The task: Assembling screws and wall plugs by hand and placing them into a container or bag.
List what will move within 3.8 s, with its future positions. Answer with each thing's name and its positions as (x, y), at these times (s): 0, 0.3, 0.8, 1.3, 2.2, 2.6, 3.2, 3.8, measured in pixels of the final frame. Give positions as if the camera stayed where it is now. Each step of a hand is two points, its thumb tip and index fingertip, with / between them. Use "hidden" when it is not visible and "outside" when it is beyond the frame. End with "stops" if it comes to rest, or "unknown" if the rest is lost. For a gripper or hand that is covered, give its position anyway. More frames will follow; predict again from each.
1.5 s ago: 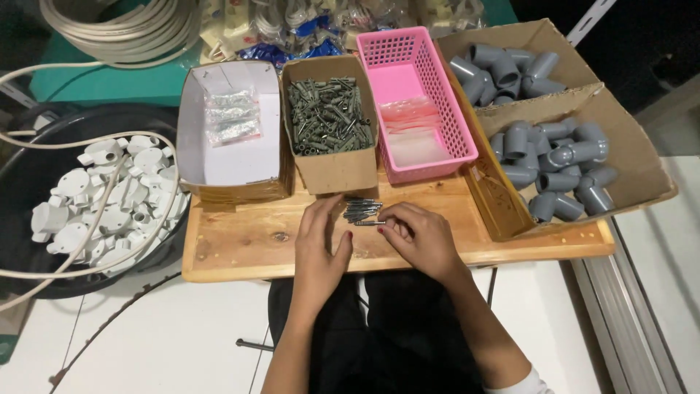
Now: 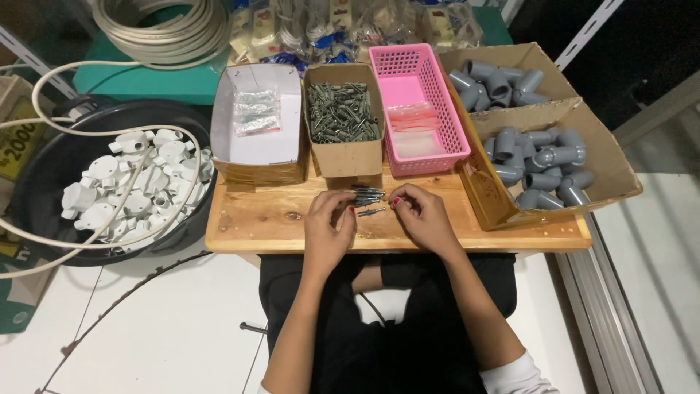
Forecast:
small clear zip bag with red seal: (415, 142) (415, 142) (415, 142) (415, 142) (403, 126) (410, 139) (383, 181) (370, 199)
left hand: (352, 212)/(357, 199) (349, 208)/(355, 199) (347, 201)/(355, 194) (351, 206)/(357, 192) (388, 91)/(401, 85) (359, 184)/(349, 162) (369, 201)/(339, 149) (362, 214)/(358, 151)
right hand: (396, 202)/(389, 202) (398, 202)/(389, 202) (398, 199)/(391, 203) (418, 136)/(416, 123) (409, 120)/(409, 115) (444, 128)/(441, 126) (411, 180)/(400, 185) (384, 194)/(379, 211)

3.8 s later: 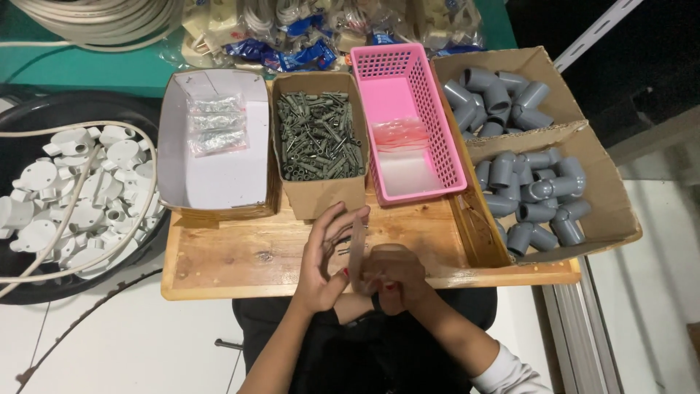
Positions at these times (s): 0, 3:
small clear zip bag with red seal: (358, 254) (353, 225)
left hand: (349, 276)/(345, 202) outside/(647, 390)
right hand: (375, 271)/(369, 282) (411, 206)/(404, 207)

